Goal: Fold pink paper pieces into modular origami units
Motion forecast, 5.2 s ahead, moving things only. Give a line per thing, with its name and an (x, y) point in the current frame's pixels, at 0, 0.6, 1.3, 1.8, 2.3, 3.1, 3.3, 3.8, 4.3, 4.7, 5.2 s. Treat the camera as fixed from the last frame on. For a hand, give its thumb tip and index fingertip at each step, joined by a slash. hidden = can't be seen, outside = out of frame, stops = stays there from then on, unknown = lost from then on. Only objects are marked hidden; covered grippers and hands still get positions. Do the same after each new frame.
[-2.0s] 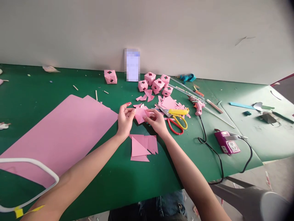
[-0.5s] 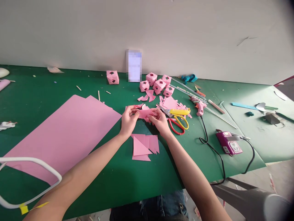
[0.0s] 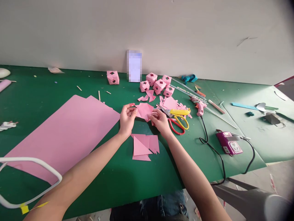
pink paper piece with origami creases: (145, 112) (147, 112) (148, 113) (148, 114) (148, 116) (147, 117) (147, 117) (147, 117) (148, 115) (146, 112) (146, 113)
left hand: (138, 109)/(134, 106) (143, 112)/(138, 106) (145, 114)/(140, 107) (146, 115)/(141, 108) (146, 113)/(141, 107) (145, 112)/(136, 106) (145, 112)/(136, 107) (146, 113)/(138, 106) (144, 111)/(136, 105) (147, 114)/(138, 105) (147, 114)/(140, 106)
right hand: (147, 114)/(151, 113) (154, 110)/(157, 110) (148, 114)/(146, 109) (147, 114)/(146, 112) (147, 115)/(147, 115) (148, 115)/(147, 116) (148, 115)/(147, 116) (147, 115)/(147, 116) (150, 112)/(152, 108) (149, 112)/(151, 107) (149, 115)/(147, 115)

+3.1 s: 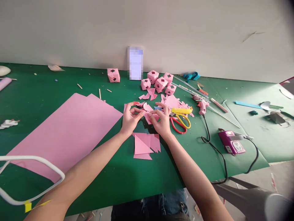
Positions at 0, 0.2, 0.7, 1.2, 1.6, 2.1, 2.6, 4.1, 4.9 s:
right hand: (149, 113)/(149, 115) (149, 113)/(148, 115) (149, 114)/(149, 114) (151, 110)/(153, 106) (151, 111)/(153, 105) (150, 114)/(148, 113) (151, 114)/(149, 114) (150, 112)/(150, 111) (148, 113)/(147, 113)

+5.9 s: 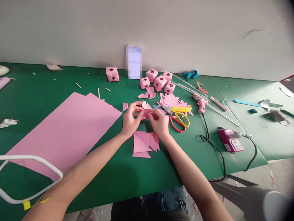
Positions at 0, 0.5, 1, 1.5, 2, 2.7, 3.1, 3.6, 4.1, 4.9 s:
left hand: (144, 111)/(141, 104) (145, 111)/(138, 103) (145, 112)/(140, 105) (146, 114)/(142, 106) (147, 112)/(143, 104) (149, 116)/(145, 108) (146, 112)/(141, 107) (148, 113)/(144, 107) (149, 113)/(146, 108) (148, 114)/(142, 104)
right hand: (148, 113)/(145, 112) (149, 109)/(145, 114) (144, 114)/(146, 116) (145, 118)/(146, 118) (147, 114)/(150, 117) (149, 115)/(148, 118) (149, 112)/(149, 112) (148, 114)/(148, 114) (150, 115)/(150, 114) (149, 111)/(149, 112)

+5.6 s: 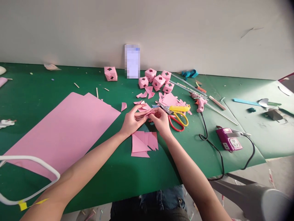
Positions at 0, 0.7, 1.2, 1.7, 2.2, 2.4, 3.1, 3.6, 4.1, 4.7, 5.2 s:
left hand: (149, 117)/(145, 106) (146, 113)/(141, 104) (146, 114)/(142, 106) (138, 109)/(132, 105) (146, 114)/(142, 106) (146, 115)/(142, 107) (145, 112)/(139, 106) (143, 111)/(138, 105) (142, 114)/(139, 104) (143, 111)/(137, 103) (144, 113)/(142, 104)
right hand: (149, 114)/(150, 113) (147, 115)/(146, 116) (148, 115)/(147, 117) (155, 113)/(156, 116) (148, 114)/(147, 115) (148, 114)/(148, 116) (150, 113)/(150, 115) (150, 111)/(149, 112) (147, 113)/(146, 116) (145, 113)/(146, 109) (148, 113)/(146, 115)

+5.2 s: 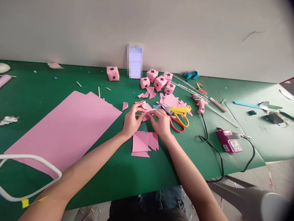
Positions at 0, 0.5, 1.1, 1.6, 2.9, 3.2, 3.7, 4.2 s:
left hand: (145, 113)/(143, 105) (146, 114)/(143, 106) (144, 112)/(140, 104) (139, 113)/(136, 102) (146, 112)/(139, 103) (146, 112)/(142, 104) (145, 112)/(140, 102) (147, 114)/(142, 104)
right hand: (149, 113)/(147, 115) (148, 114)/(149, 118) (148, 113)/(147, 114) (153, 113)/(154, 118) (149, 112)/(148, 113) (148, 113)/(146, 115) (149, 113)/(147, 115) (150, 115)/(152, 118)

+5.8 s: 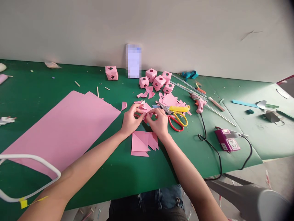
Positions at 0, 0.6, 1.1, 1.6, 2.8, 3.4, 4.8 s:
pink paper piece with origami creases: (146, 114) (147, 113) (146, 114) (154, 111) (159, 112) stops
pink paper triangle: (137, 143) (137, 143) (137, 143) (137, 143) (138, 142) (143, 124) (140, 111)
left hand: (145, 114)/(142, 107) (145, 111)/(140, 106) (143, 111)/(139, 104) (140, 107)/(135, 101) (133, 106)/(133, 102) (135, 106)/(135, 102) (138, 108)/(132, 101)
right hand: (148, 113)/(149, 116) (151, 111)/(152, 111) (148, 112)/(148, 115) (157, 108)/(157, 110) (136, 151)/(135, 134) (146, 124)/(147, 127) (146, 120)/(140, 113)

